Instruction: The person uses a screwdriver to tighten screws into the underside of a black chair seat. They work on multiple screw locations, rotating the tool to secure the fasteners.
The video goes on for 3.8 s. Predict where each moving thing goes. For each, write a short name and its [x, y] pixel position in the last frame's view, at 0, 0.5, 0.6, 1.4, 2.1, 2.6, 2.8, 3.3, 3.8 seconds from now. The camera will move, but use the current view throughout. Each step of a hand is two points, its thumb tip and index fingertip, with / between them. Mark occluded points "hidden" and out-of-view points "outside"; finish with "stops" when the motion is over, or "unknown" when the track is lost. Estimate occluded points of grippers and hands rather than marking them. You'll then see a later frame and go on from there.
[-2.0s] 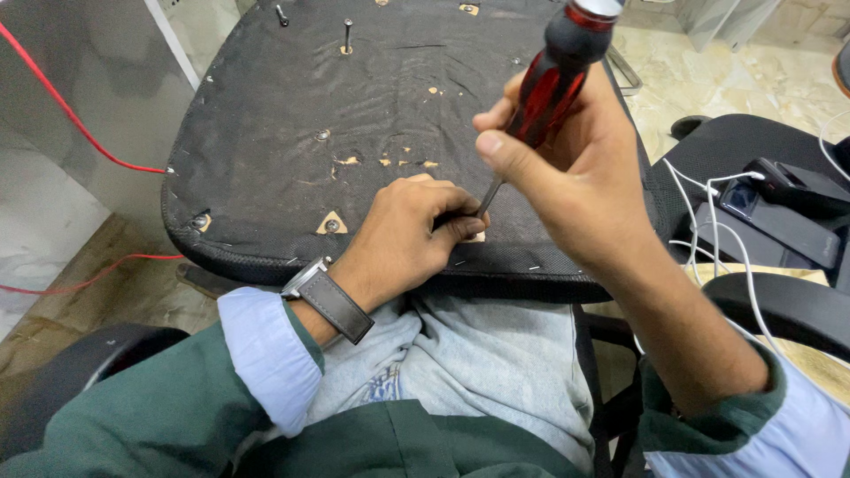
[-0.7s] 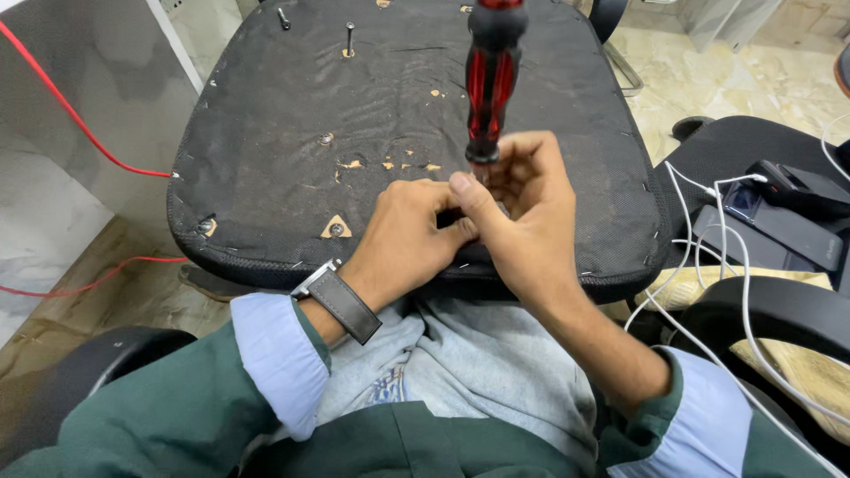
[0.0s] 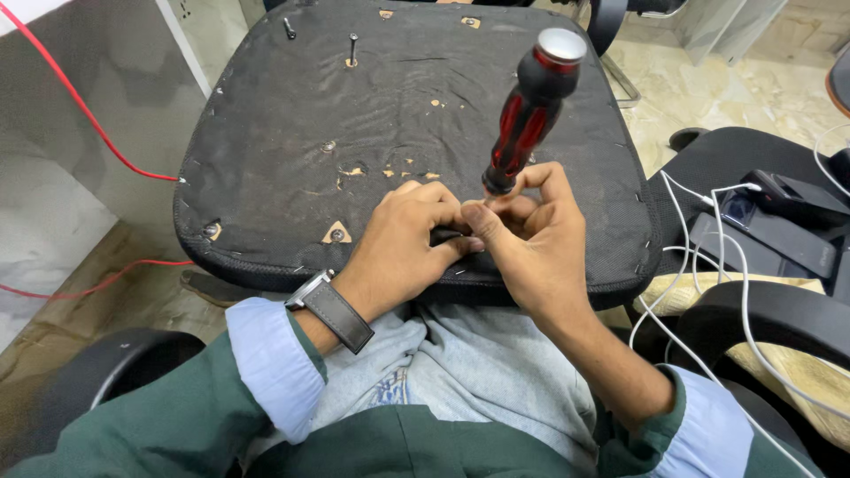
red and black screwdriver: [521, 133] [532, 118] [531, 115] [500, 124] [512, 158] [492, 141] [495, 131] [473, 144] [487, 139]
black chair seat: [409, 142] [409, 142] [409, 142] [409, 152] [389, 146] stops
left hand: [477, 246]/[457, 232] [481, 247]/[462, 230] [481, 242]/[464, 226] [463, 268]/[437, 254] [455, 283]/[425, 262] [457, 276]/[439, 246] [464, 262]/[447, 233] [463, 270]/[420, 246] [464, 271]/[435, 245]
right hand: [477, 208]/[503, 197] [485, 200]/[487, 201] [484, 199]/[485, 199] [466, 213]/[461, 217] [456, 241]/[456, 227] [453, 229]/[440, 222] [454, 219]/[441, 214] [454, 227]/[448, 228] [449, 222]/[458, 215]

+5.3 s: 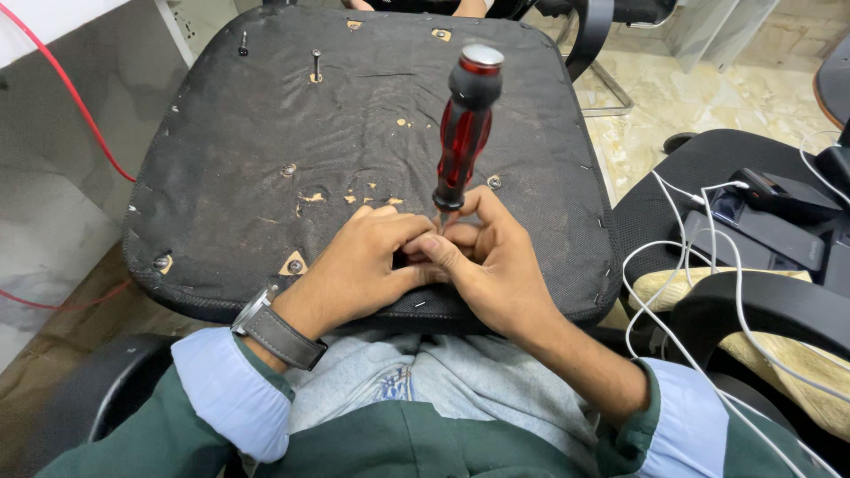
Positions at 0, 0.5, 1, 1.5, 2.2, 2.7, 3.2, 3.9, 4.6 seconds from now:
red and black screwdriver: [460, 153] [450, 146] [448, 142] [454, 141] [454, 140] [466, 147] [432, 152] [455, 140] [466, 145]
left hand: [447, 276]/[426, 253] [443, 269]/[436, 238] [444, 268]/[428, 249] [448, 265]/[423, 247] [443, 266]/[423, 254] [446, 268]/[428, 254] [443, 268]/[425, 254] [448, 279]/[416, 258] [449, 280]/[426, 257]
right hand: [431, 237]/[442, 222] [433, 241]/[435, 227] [434, 239]/[429, 232] [437, 233]/[423, 234] [431, 236]/[446, 234] [437, 236]/[451, 237] [431, 240]/[441, 235] [434, 236]/[437, 234] [437, 236]/[451, 232]

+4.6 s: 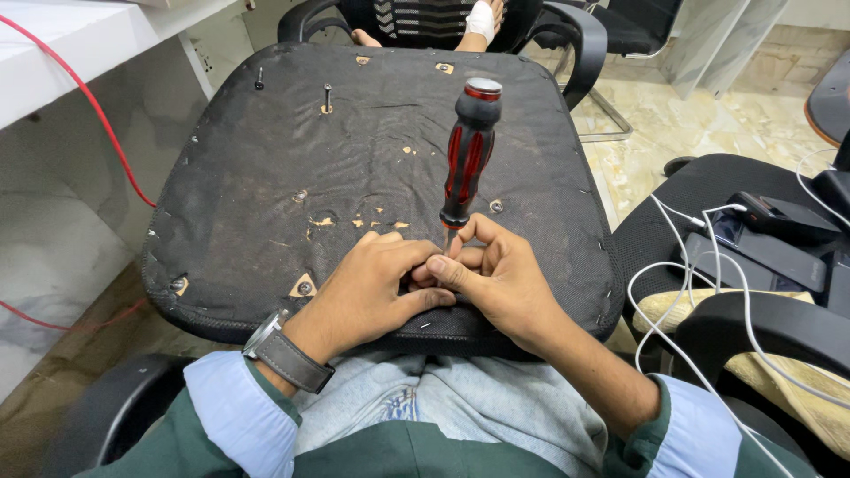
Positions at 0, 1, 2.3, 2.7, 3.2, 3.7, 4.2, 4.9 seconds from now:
red and black screwdriver: [466, 173] [453, 167] [462, 169] [463, 169] [458, 172] [436, 168] [455, 164] [476, 169]
right hand: [439, 259]/[453, 255] [440, 258]/[433, 259] [436, 260]/[455, 257] [437, 261]/[451, 253] [435, 264]/[449, 258] [438, 262]/[428, 257] [443, 256]/[438, 259] [439, 254]/[449, 254]

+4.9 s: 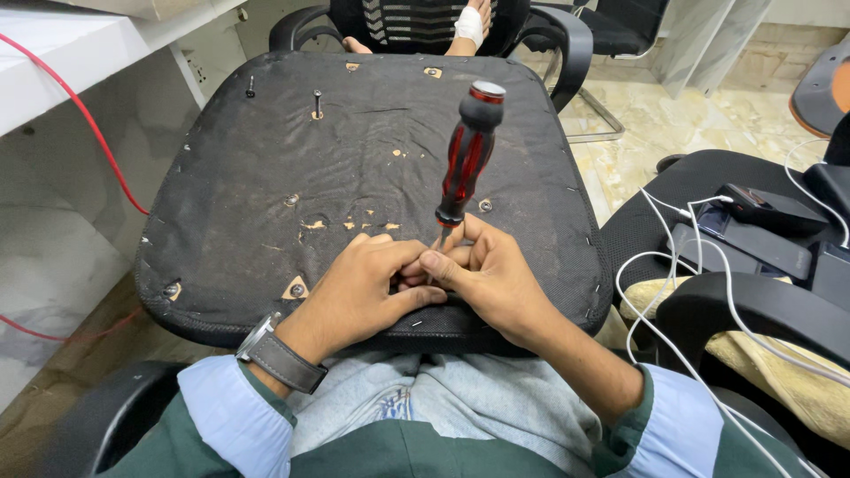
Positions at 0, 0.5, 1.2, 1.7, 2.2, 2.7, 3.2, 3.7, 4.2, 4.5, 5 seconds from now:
red and black screwdriver: [464, 170] [461, 167] [459, 165] [467, 170] [455, 173] [441, 167] [433, 167] [453, 162] [426, 164] [446, 165] [438, 168]
right hand: [430, 254]/[440, 254] [433, 254]/[438, 255] [428, 250]/[440, 257] [430, 250]/[438, 257] [427, 259]/[439, 258] [426, 258]/[434, 257] [425, 260]/[430, 255] [429, 255]/[422, 244] [426, 256]/[417, 253] [427, 251]/[437, 255] [424, 255]/[432, 259]

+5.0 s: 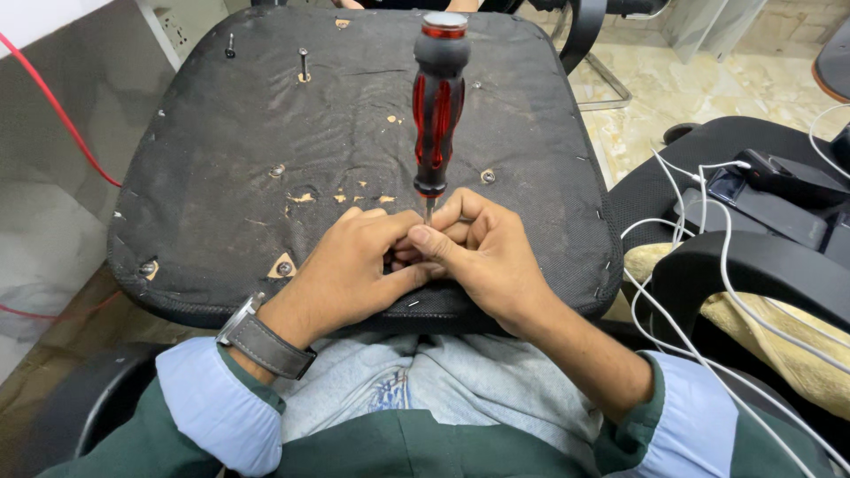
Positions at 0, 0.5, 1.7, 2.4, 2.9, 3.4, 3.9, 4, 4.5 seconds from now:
red and black screwdriver: [436, 131] [441, 121] [454, 118] [439, 126] [444, 127] [451, 129] [460, 133] [456, 126] [464, 123]
left hand: [436, 273]/[416, 254] [437, 275]/[413, 249] [440, 278]/[414, 251] [439, 280]/[407, 260] [441, 277]/[407, 258] [441, 281]/[422, 246] [442, 280]/[407, 250] [440, 284]/[438, 229] [441, 281]/[424, 242]

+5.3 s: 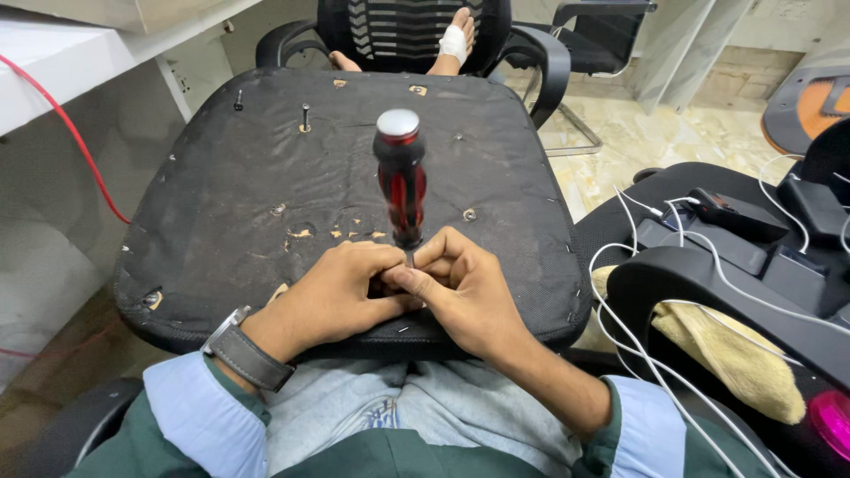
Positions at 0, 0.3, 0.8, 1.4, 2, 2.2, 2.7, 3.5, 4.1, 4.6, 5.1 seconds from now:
red and black screwdriver: [404, 202] [441, 188] [475, 151] [490, 121] [532, 149] [531, 191] [530, 204] [466, 198] [508, 192] [541, 134] [482, 139]
black chair seat: [353, 203] [353, 203] [353, 203] [353, 203] [353, 203] [353, 203] [353, 203] [353, 203] [353, 203] [414, 172] [419, 173]
black screw: hidden hidden hidden hidden hidden hidden [479, 212] hidden hidden [417, 174] [417, 174]
left hand: [418, 302]/[397, 285] [420, 303]/[395, 285] [425, 300]/[412, 278] [468, 277]/[443, 256] [462, 272]/[446, 255] [455, 272]/[469, 254] [480, 222]/[467, 213] [474, 222]/[488, 177] [458, 180]/[460, 179] [404, 200]/[376, 161] [268, 212]/[262, 216]
right hand: [405, 272]/[416, 268] [415, 265]/[421, 266] [436, 241]/[442, 244] [478, 212]/[477, 205] [493, 232]/[494, 229] [481, 246]/[485, 240] [512, 191]/[505, 184] [482, 205]/[487, 206] [487, 192]/[481, 188] [493, 171]/[493, 186] [435, 187]/[428, 203]

